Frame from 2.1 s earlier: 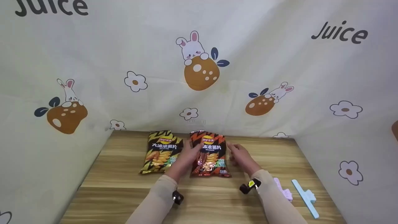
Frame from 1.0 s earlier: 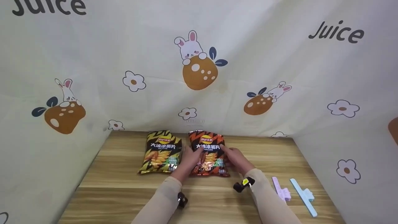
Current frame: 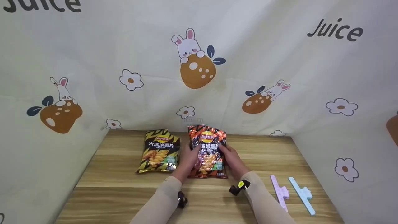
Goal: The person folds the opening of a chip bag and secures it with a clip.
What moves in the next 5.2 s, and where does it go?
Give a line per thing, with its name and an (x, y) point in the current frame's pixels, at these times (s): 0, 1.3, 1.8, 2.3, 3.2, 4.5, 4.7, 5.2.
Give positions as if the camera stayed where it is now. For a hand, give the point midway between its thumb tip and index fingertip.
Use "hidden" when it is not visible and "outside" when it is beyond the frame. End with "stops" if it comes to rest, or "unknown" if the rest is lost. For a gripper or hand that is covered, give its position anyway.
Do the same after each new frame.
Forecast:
red and black chip bag: (208, 152) (209, 150) (210, 149) (211, 148) (213, 149) (213, 157) (213, 158) (212, 163)
left hand: (192, 144) (198, 143) (199, 141) (202, 140) (206, 140) (208, 148) (207, 150) (206, 157)
right hand: (216, 146) (213, 147) (214, 146) (215, 147) (217, 146) (219, 151) (218, 153) (216, 158)

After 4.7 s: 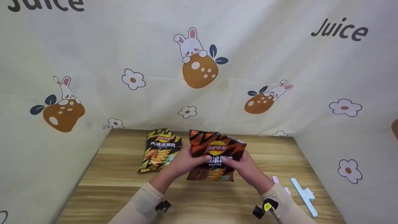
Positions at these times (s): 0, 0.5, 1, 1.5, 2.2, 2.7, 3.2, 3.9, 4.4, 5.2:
red and black chip bag: (215, 158) (214, 163) (213, 168) (213, 172) stops
left hand: (209, 150) (208, 157) (207, 165) (208, 169) (207, 170) (207, 170) (206, 171) (206, 170) (206, 169) (203, 159)
right hand: (220, 154) (218, 158) (216, 165) (216, 169) (216, 170) (218, 170) (228, 167) (231, 167) stops

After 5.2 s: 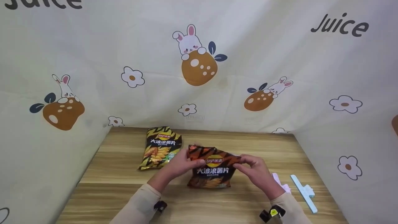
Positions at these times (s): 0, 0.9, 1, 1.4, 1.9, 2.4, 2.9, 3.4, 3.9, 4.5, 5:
left hand: (202, 157) (209, 151) (210, 151) (212, 151) (211, 153) (211, 153) (212, 150) (211, 150) (209, 152) (213, 153) (213, 153)

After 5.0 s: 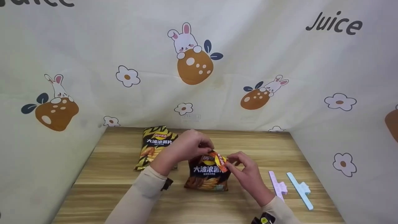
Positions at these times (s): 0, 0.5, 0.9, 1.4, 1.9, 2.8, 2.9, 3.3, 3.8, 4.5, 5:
right hand: (223, 164) (222, 166) (223, 166) (224, 166) (225, 166) (225, 166) (225, 166) (223, 164) (230, 161) (259, 170) (277, 172)

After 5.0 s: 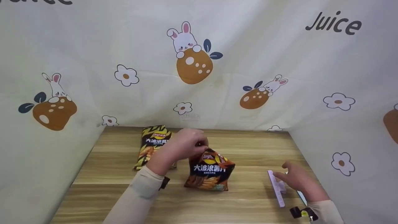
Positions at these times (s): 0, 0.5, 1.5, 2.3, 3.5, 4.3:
purple bag clip: (277, 188) (277, 188) (277, 188) (277, 188) (264, 177) (248, 159)
right hand: (276, 172) (279, 179) (278, 188) (277, 186) (262, 174) (250, 159)

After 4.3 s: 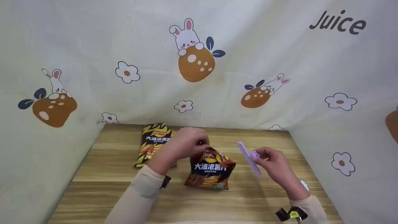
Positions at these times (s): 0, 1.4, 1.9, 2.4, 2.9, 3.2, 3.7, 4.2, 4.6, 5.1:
purple bag clip: (250, 159) (239, 158) (231, 159) (229, 159) stops
right hand: (250, 158) (240, 158) (232, 158) (229, 159) (227, 158) stops

